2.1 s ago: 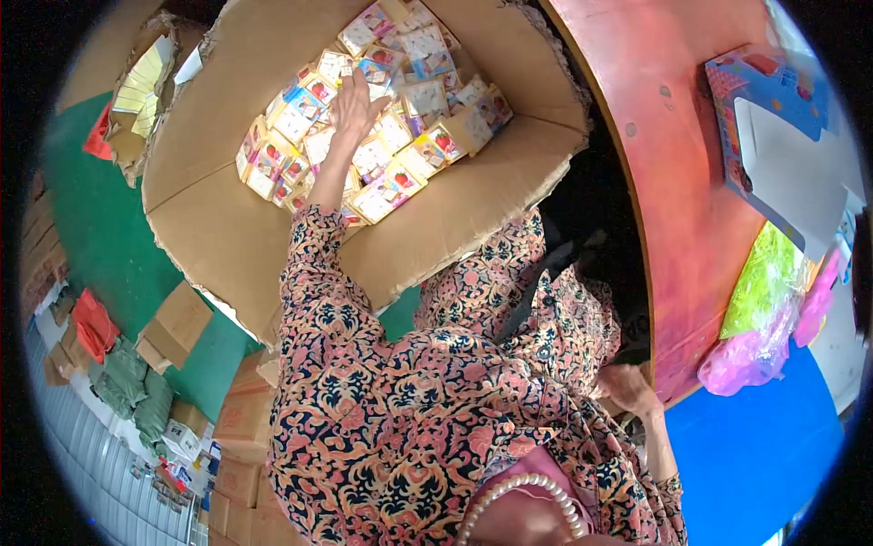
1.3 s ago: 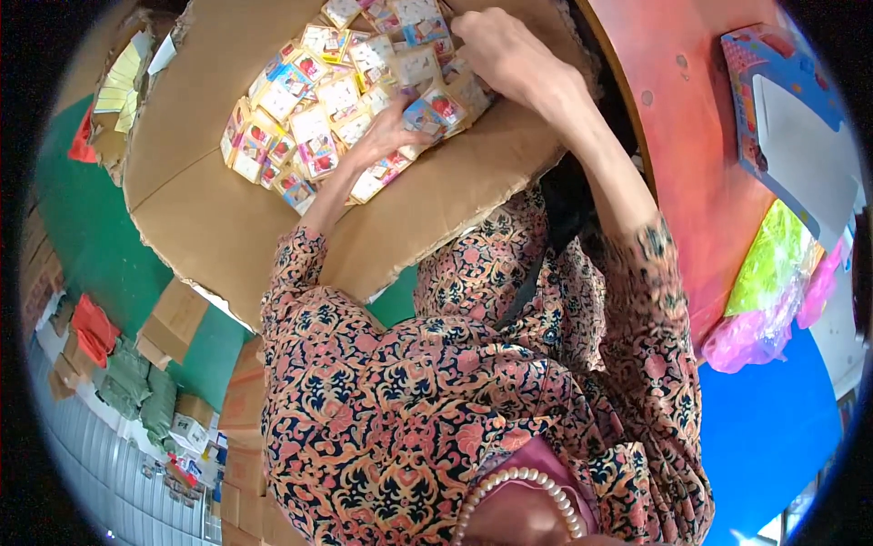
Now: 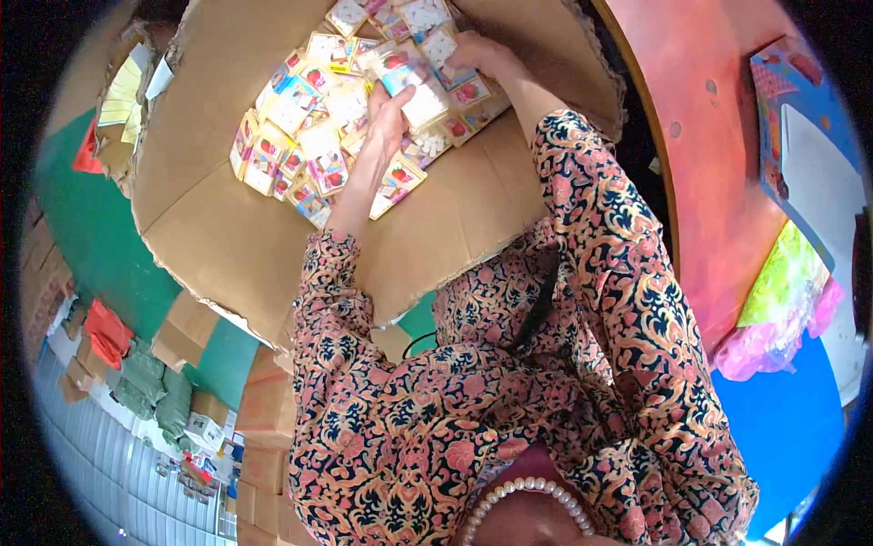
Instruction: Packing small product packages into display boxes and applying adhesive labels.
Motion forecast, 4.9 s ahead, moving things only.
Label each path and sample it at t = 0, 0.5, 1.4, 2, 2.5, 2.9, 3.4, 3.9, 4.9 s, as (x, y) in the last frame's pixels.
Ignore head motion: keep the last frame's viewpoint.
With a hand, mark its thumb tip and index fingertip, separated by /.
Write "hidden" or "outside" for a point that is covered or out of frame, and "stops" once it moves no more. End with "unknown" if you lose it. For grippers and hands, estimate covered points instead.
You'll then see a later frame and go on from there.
stack of cream packages with yellow and blue labels: (411, 86) (380, 42) (378, 40) (384, 49) (390, 37) (403, 75) (714, 203) (684, 211) (710, 208)
cream package with purple label: hidden hidden hidden hidden hidden hidden (748, 167) (750, 224) (733, 135)
cream package with blue label: hidden hidden hidden hidden hidden hidden hidden (721, 215) (738, 203)
left hand: (413, 86)/(400, 74) (358, 65)/(356, 49) (374, 56)/(378, 38) (394, 62)/(388, 32) (378, 71)/(376, 20) (339, 99)/(365, 39) (653, 224)/(680, 81) (674, 222)/(726, 113) (689, 227)/(726, 177)
right hand: (445, 60)/(454, 50) (424, 33)/(425, 34) (392, 27)/(392, 33) (466, 81)/(467, 77) (397, 8)/outside (405, 120)/outside (713, 251)/(782, 233) (749, 275)/(779, 238) (735, 181)/(748, 160)

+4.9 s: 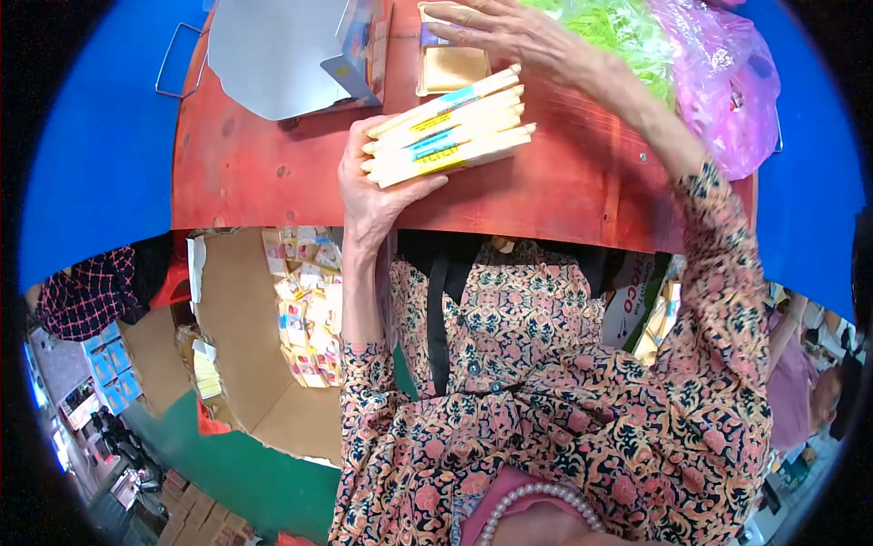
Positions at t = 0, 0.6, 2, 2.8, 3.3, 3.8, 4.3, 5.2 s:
stack of cream packages with yellow and blue labels: (447, 139) (427, 169) (438, 165) (432, 166) (434, 160) (444, 149) (445, 153) (430, 135)
cream package with purple label: (453, 49) (427, 79) (439, 110) (425, 103) (425, 101) (413, 71) (420, 58) (428, 45)
cream package with blue label: (447, 101) (425, 129) (433, 130) (422, 122) (423, 120) (418, 86) (422, 72) (429, 58)
left hand: (450, 177)/(404, 120) (428, 203)/(378, 147) (431, 192)/(356, 126) (426, 186)/(338, 144) (419, 178)/(345, 142) (416, 167)/(373, 134) (417, 166)/(383, 147) (399, 148)/(369, 118)
right hand: (517, 56)/(484, 35) (550, 84)/(516, 66) (461, 155)/(439, 114) (452, 142)/(432, 101) (454, 137)/(426, 80) (477, 107)/(416, 62) (478, 106)/(418, 52) (475, 91)/(430, 41)

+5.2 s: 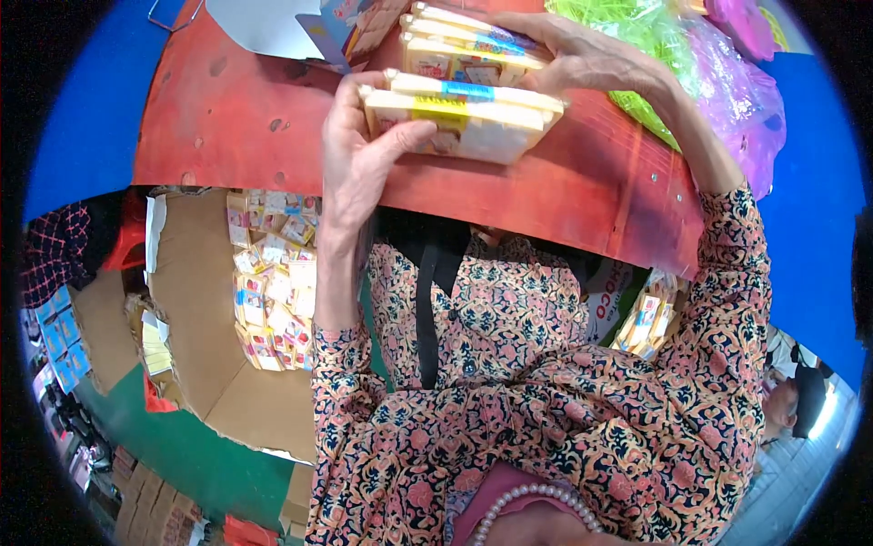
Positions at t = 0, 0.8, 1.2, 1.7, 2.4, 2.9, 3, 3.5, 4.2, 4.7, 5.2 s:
stack of cream packages with yellow and blue labels: (461, 116) (469, 151) (471, 157) (478, 157) (478, 134) (483, 156) (485, 152) (458, 162) (463, 187) (458, 178) (466, 193)
cream package with purple label: (477, 25) (465, 44) (460, 42) (465, 48) (471, 39) (476, 29) (480, 26) (472, 51) (482, 84) (489, 111) (452, 99)
cream package with blue label: (475, 38) (469, 67) (464, 75) (468, 82) (464, 75) (471, 69) (472, 68) (473, 84) (507, 84) (534, 85) (497, 89)
left hand: (427, 123)/(395, 85) (429, 167)/(407, 133) (435, 187)/(412, 159) (445, 188)/(415, 154) (452, 176)/(414, 113) (451, 193)/(422, 136) (455, 193)/(426, 132) (430, 199)/(395, 146) (428, 206)/(403, 156) (421, 205)/(397, 149) (429, 221)/(406, 162)
right hand: (518, 83)/(476, 22) (509, 120)/(464, 38) (515, 133)/(455, 24) (520, 140)/(457, 32) (500, 60)/(473, 25) (510, 89)/(475, 24) (517, 90)/(478, 27) (531, 90)/(509, 54) (472, 136)/(411, 134) (535, 125)/(514, 70) (525, 122)/(489, 77)

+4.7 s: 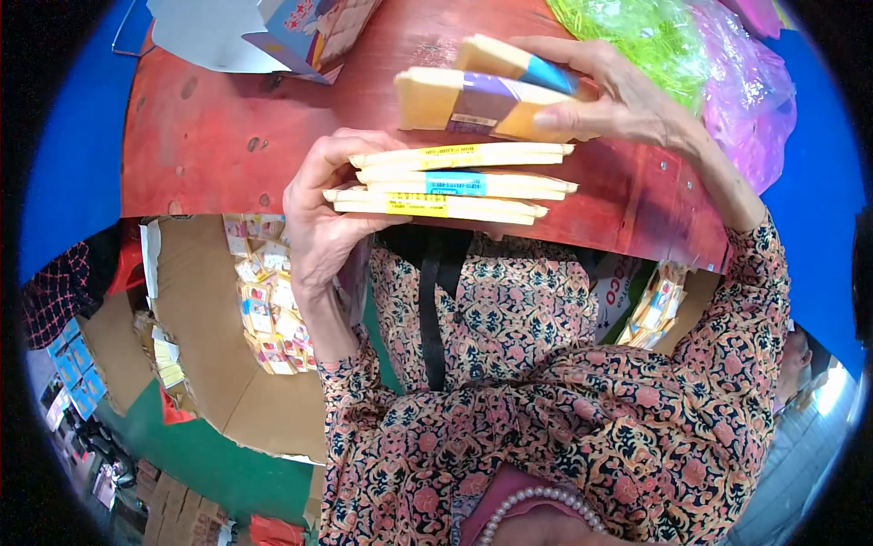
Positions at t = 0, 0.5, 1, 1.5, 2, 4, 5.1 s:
stack of cream packages with yellow and blue labels: (454, 183) (464, 200) (468, 202) (475, 194) (464, 146) (471, 128) outside
cream package with purple label: (484, 105) (441, 92) (441, 92) (441, 92) (429, 84) (448, 70) outside
cream package with blue label: (535, 71) (492, 76) (484, 107) (477, 120) (462, 78) (456, 89) outside
blue display box with open white lid: (259, 35) (259, 35) (259, 35) (259, 35) (259, 35) (259, 35) outside
left hand: (416, 215)/(383, 156) (426, 233)/(395, 170) (431, 232)/(403, 167) (438, 219)/(401, 153) (445, 181)/(377, 104) (472, 164)/(404, 75) (471, 93)/(498, 44)
right hand: (538, 118)/(510, 54) (526, 111)/(482, 64) (519, 137)/(495, 48) (495, 153)/(485, 86) (506, 103)/(469, 44) (516, 164)/(502, 3) outside

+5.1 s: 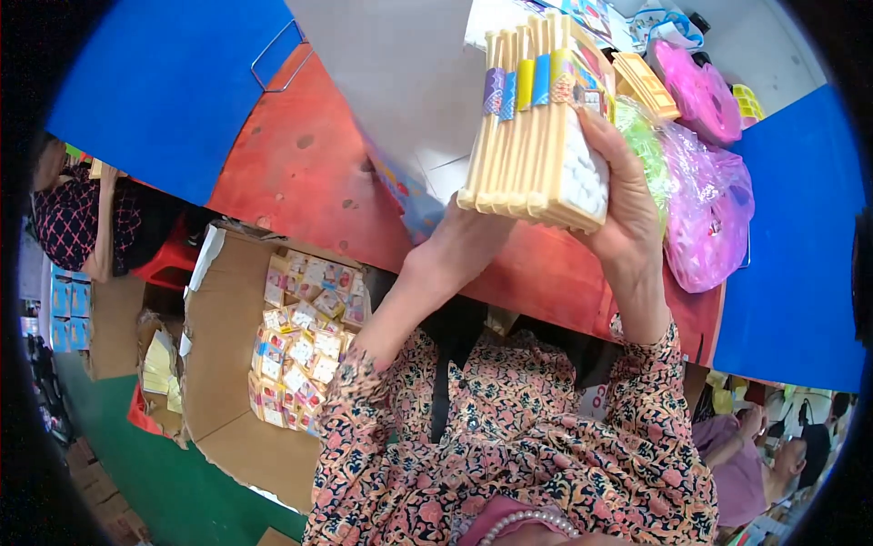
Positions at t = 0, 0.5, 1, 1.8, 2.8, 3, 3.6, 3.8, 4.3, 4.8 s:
stack of cream packages with yellow and blue labels: (550, 123) (551, 123) (662, 245) (698, 284) (538, 286) (542, 289) stops
cream package with purple label: (491, 116) (479, 115) (650, 220) (668, 235) (542, 258) (543, 263) (546, 271) stops
cream package with blue label: (509, 119) (509, 120) (582, 167) (693, 269) hidden hidden hidden hidden hidden hidden
blue display box with open white lid: (402, 109) (400, 110) (445, 186) stops
left hand: (499, 213)/(518, 184) (433, 207)/(427, 148) (445, 191)/(451, 146) (501, 359)/(508, 272) (513, 247)/(520, 244) (526, 273)/(527, 253) (528, 286)/(521, 253) stops
right hand: (597, 122)/(567, 103) (596, 124)/(535, 101) (639, 195)/(597, 176) (680, 254)/(639, 206) (551, 299)/(558, 272) (576, 293)/(582, 250) (566, 289)/(571, 254) (577, 276)/(594, 275) (566, 315)/(559, 283) (569, 278)/(570, 267)

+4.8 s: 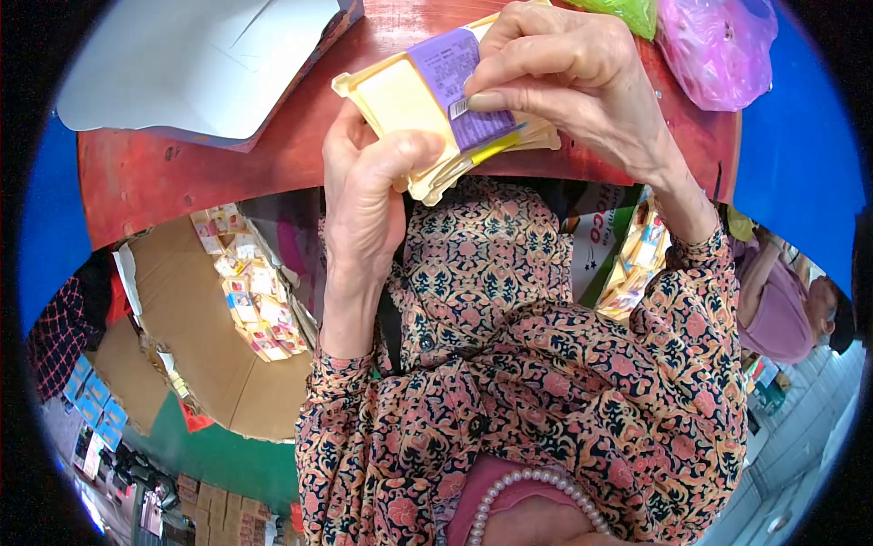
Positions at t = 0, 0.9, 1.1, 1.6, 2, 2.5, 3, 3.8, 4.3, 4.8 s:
stack of cream packages with yellow and blue labels: (461, 134) (453, 137) (462, 134) (449, 133) (439, 124) (481, 50) (489, 84) (490, 80) (522, 86) (521, 90)
cream package with purple label: (460, 91) (451, 96) (463, 90) (452, 92) (453, 58) outside (490, 29) (492, 25) (528, 28) (532, 12)
cream package with blue label: hidden hidden hidden hidden hidden (486, 16) (490, 45) (491, 43) (530, 47) (534, 44)
left hand: (429, 136)/(412, 76) (420, 146)/(402, 87) (425, 144)/(406, 85) (414, 140)/(404, 84) (383, 92)/(401, 56) (454, 110)/(373, 49) (500, 122)/(437, 2) (510, 120)/(445, 5) (511, 123)/outside (510, 119)/(471, 16)
right hand: (490, 102)/(484, 81) (482, 78)/(501, 57) (483, 61)/(511, 42) (493, 150)/(480, 104) (468, 124)/(422, 79) (528, 74)/outside (534, 114)/(501, 5) (535, 113)/(507, 9) (587, 36)/(578, 24) (581, 57)/(566, 11)

